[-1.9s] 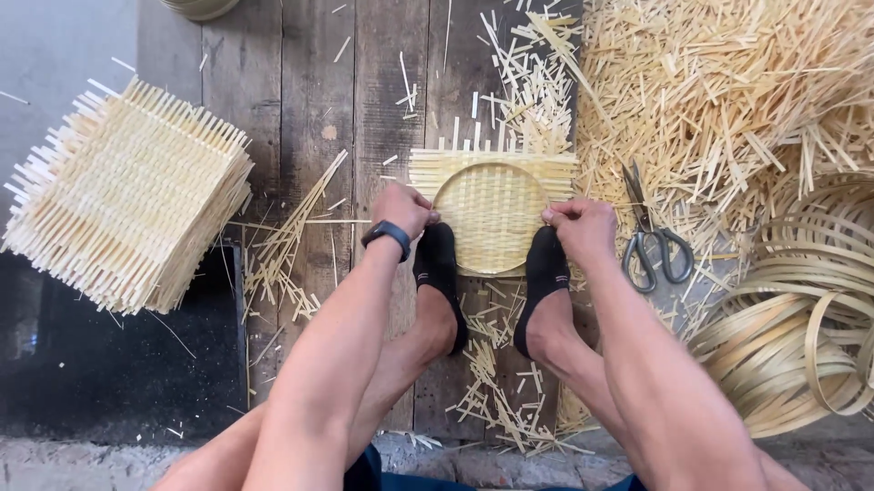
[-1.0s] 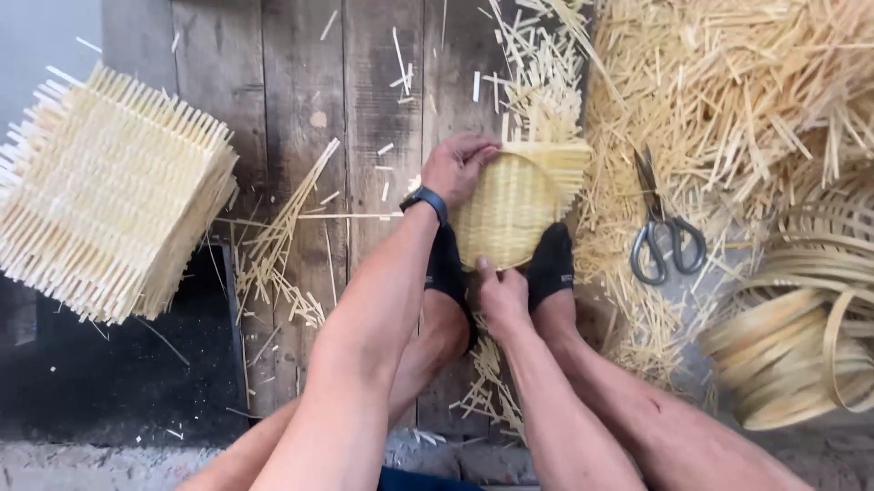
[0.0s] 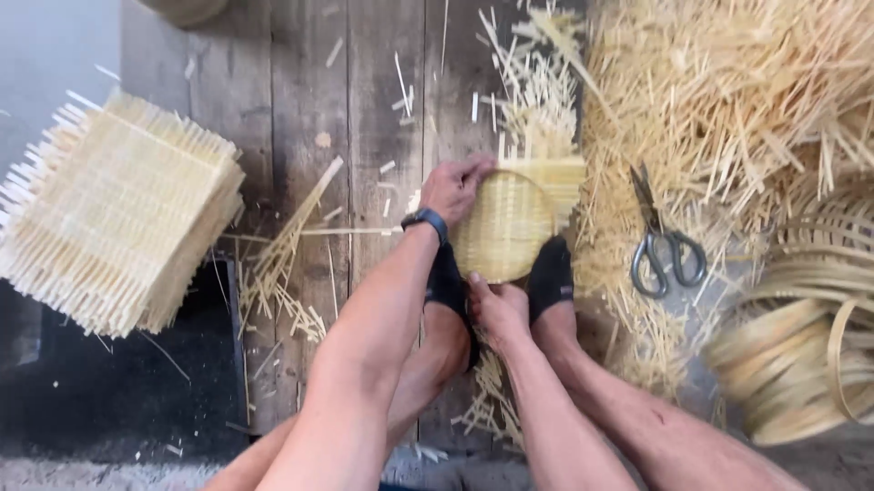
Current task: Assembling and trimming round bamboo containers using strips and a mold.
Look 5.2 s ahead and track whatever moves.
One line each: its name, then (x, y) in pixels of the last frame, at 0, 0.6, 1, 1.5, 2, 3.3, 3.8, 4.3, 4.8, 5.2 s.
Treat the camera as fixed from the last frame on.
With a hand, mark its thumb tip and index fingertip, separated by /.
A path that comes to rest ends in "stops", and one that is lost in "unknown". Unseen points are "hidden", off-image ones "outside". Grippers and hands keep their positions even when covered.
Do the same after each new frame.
woven bamboo mat: (504, 222) (494, 216) (489, 217) (500, 237) (486, 215) (534, 227) (530, 231) (552, 243) stops
bamboo hoop: (501, 225) (496, 221) (489, 219) (499, 235) (485, 216) hidden hidden hidden hidden hidden
round wooden mold: hidden hidden hidden hidden hidden (529, 222) (529, 230) (552, 243) (550, 238) (555, 245)
metal scissors: (657, 236) (657, 236) (657, 236) (657, 236) (657, 236) (671, 270) (676, 222) (618, 254) (626, 233) (626, 234)
left hand: (492, 167)/(494, 158) (485, 163)/(489, 158) (481, 153)/(479, 154) (451, 179)/(437, 177) (438, 181)/(438, 190) (546, 242)/(516, 172) (554, 252)/(517, 192) (565, 264)/(558, 200) (543, 270)/(567, 209) (541, 277)/(576, 217)
right hand: (472, 275)/(470, 291) (503, 198)/(510, 189) (507, 159)/(506, 163) (476, 156)/(487, 166) (457, 155)/(493, 164) (666, 296)/(667, 284) (664, 232)/(677, 254) (620, 259)/(644, 252) (643, 246)/(653, 240) (617, 251)/(656, 233)

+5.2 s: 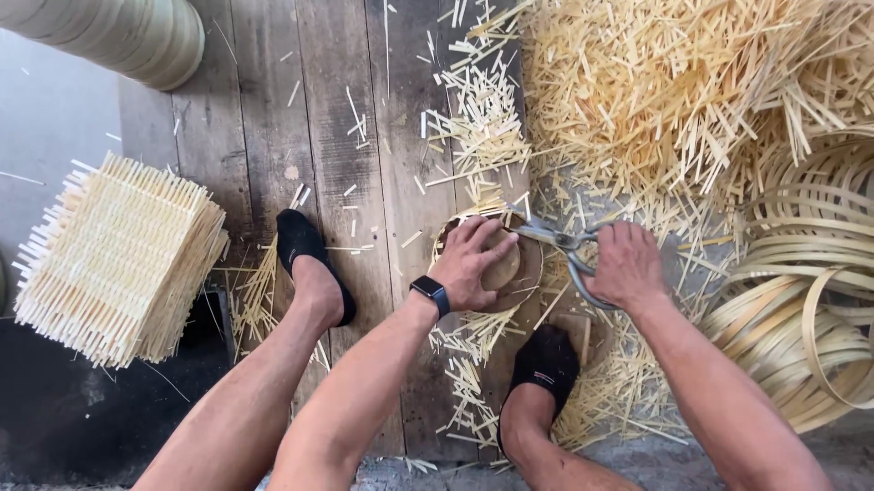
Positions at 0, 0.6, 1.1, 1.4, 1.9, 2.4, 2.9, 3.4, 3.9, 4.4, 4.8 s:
metal scissors: (569, 244) (567, 248) (580, 243) (574, 250) (591, 268) (574, 252) (581, 250) (576, 237) (568, 237) (633, 229) (620, 246)
left hand: (490, 292)/(511, 233) (506, 285)/(486, 220) (483, 297)/(507, 238) (529, 325)/(559, 314) (534, 295)/(502, 231) (521, 276)/(482, 220) (517, 288)/(497, 222) (518, 282)/(501, 220) (503, 302)/(521, 244) (506, 223)/(484, 180) (529, 236)/(522, 219)
right hand: (572, 261)/(608, 241) (591, 254)/(607, 250) (605, 258)/(614, 259) (585, 273)/(614, 248) (597, 288)/(632, 282) (580, 269)/(611, 258) (585, 267)/(619, 253) (579, 259)/(619, 238) (570, 257)/(605, 233) (628, 278)/(670, 237) (544, 262)/(548, 260)

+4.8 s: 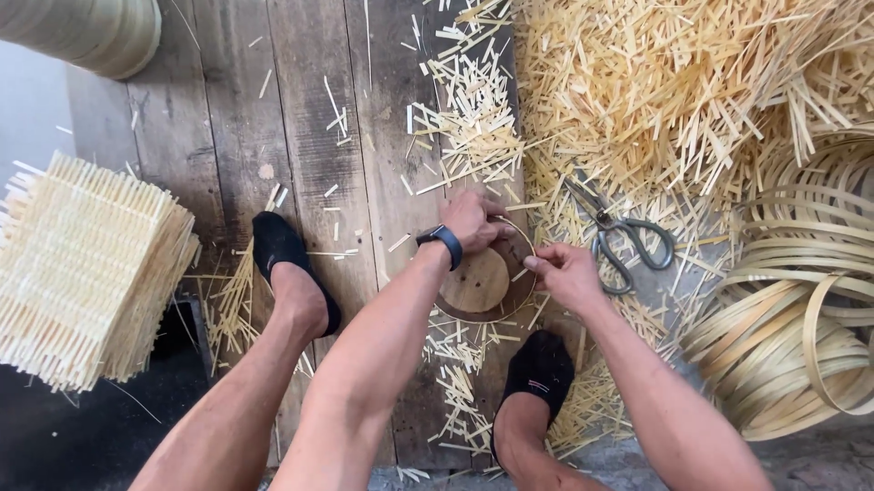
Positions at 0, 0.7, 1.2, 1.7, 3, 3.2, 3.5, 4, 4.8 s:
woven bamboo mat: (481, 270) (476, 289) (464, 282) (442, 284) outside outside outside outside hidden
round wooden mold: (479, 274) (486, 283) (481, 268) (485, 283) (479, 259) (478, 256) (453, 287) (496, 275) hidden
woven bamboo mat: (79, 267) (79, 267) (79, 267) (79, 267) (79, 267) (79, 267) (79, 267) (78, 237) (450, 277)
left hand: (513, 234)/(506, 216) (447, 261)/(435, 256) (452, 292)/(455, 291) (456, 285)/(455, 254) (409, 244)/(420, 227) (445, 247)/(447, 246) (261, 256)/(244, 228) (54, 276)/(59, 276) (405, 279)/(386, 265)
right hand: (527, 261)/(531, 258) (538, 287)/(543, 284) (528, 296)/(528, 302) (481, 312)/(523, 242) unknown

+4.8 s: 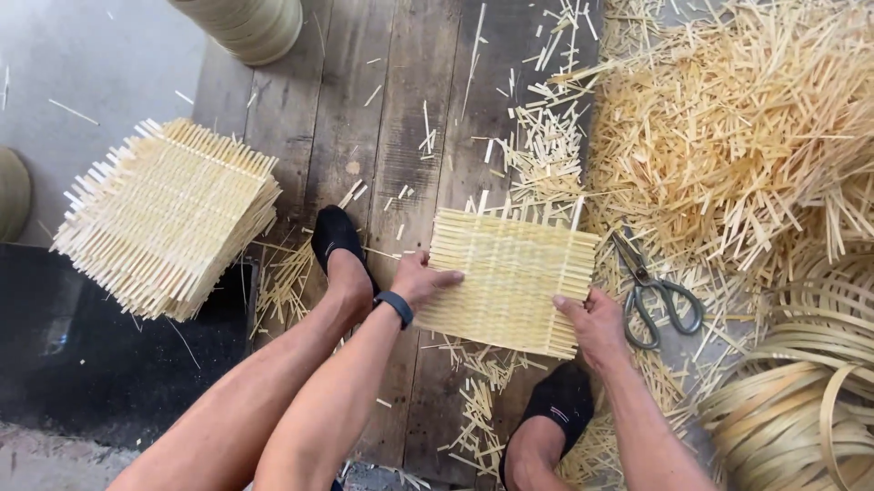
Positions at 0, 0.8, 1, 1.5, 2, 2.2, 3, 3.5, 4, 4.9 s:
woven bamboo mat: (505, 282) (522, 273) stops
bamboo hoop: hidden outside (718, 306) (577, 356) (566, 357) (553, 277) (530, 254) (522, 278) stops
left hand: (460, 276)/(441, 260) (459, 218)/(427, 192) (522, 208)/(535, 216) (539, 247)/(557, 284) (535, 237)/(537, 292) (487, 226)/(501, 250) (460, 217)/(471, 208) (467, 258)/(469, 245) (469, 272)/(464, 255) (470, 263)/(463, 258)
right hand: (558, 302)/(559, 290) outside (673, 340)/(662, 331) (561, 293)/(572, 274) (548, 287)/(570, 279) (641, 265)/(612, 268) (610, 276)/(620, 263) (578, 286)/(586, 282) (580, 286)/(586, 284) (577, 289)/(584, 290)

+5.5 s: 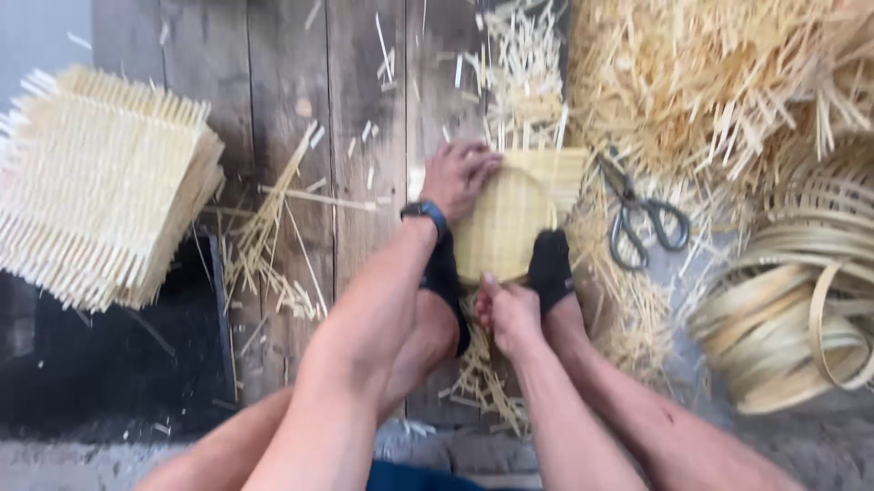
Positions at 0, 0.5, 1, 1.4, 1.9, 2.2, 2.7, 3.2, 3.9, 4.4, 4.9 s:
round wooden mold: hidden hidden hidden hidden hidden hidden hidden (474, 133) (494, 180) (492, 165) (502, 193)
metal scissors: (634, 207) (634, 207) (634, 207) (634, 207) (634, 207) (634, 207) (634, 207) (634, 207) (622, 214) (577, 235) (563, 197)
woven bamboo mat: (503, 211) (498, 175) (508, 145) (507, 163) (506, 193) (508, 208) (500, 216) (526, 147) (548, 158) (523, 151) (527, 204)
bamboo hoop: (501, 221) (497, 204) (494, 185) (486, 194) (486, 203) (486, 214) (458, 202) hidden hidden hidden hidden
left hand: (494, 163)/(498, 152) (495, 143)/(491, 141) (491, 120)/(484, 129) (494, 124)/(486, 133) (486, 151)/(463, 143) (449, 160)/(441, 167) (457, 166)/(442, 131) (448, 205)/(468, 177) (513, 216)/(504, 147) (517, 210)/(492, 140) (530, 225)/(512, 154)
right hand: (483, 272)/(481, 284) (497, 221)/(500, 222) (515, 133)/(509, 135) (518, 136)/(536, 147) (498, 133)/(501, 144) (458, 148)/(476, 155) (529, 166)/(533, 167) (657, 180)/(660, 180) (601, 242)/(615, 238) (552, 232)/(561, 257) (573, 225)/(594, 208)

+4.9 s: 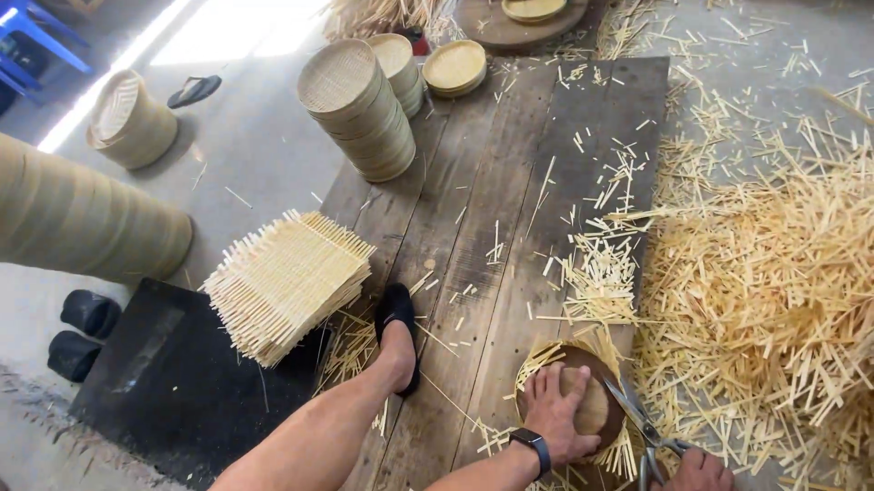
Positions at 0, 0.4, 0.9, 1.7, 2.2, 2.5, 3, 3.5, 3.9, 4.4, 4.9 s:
metal scissors: (650, 439) (658, 434) (667, 430) (657, 408) (662, 419) (649, 410) (651, 407) (645, 402) (636, 396) (648, 411) (655, 419)
left hand: (597, 443)/(586, 369) (587, 445)/(588, 370) (568, 441)/(598, 382) (589, 433)/(577, 358) (576, 434)/(595, 371) (559, 436)/(600, 388) (579, 431)/(580, 360) (555, 430)/(590, 371) (572, 431)/(578, 362) (568, 432)/(583, 365) (562, 439)/(593, 379)
right hand: (661, 478)/(688, 466) (678, 466)/(693, 460) (679, 450)/(697, 452) (658, 433)/(690, 442) (670, 441)/(693, 453) (652, 434)/(689, 427) (656, 435)/(686, 420) (663, 437)/(674, 425) (660, 438)/(667, 422) (658, 431)/(678, 435) (665, 434)/(684, 445)

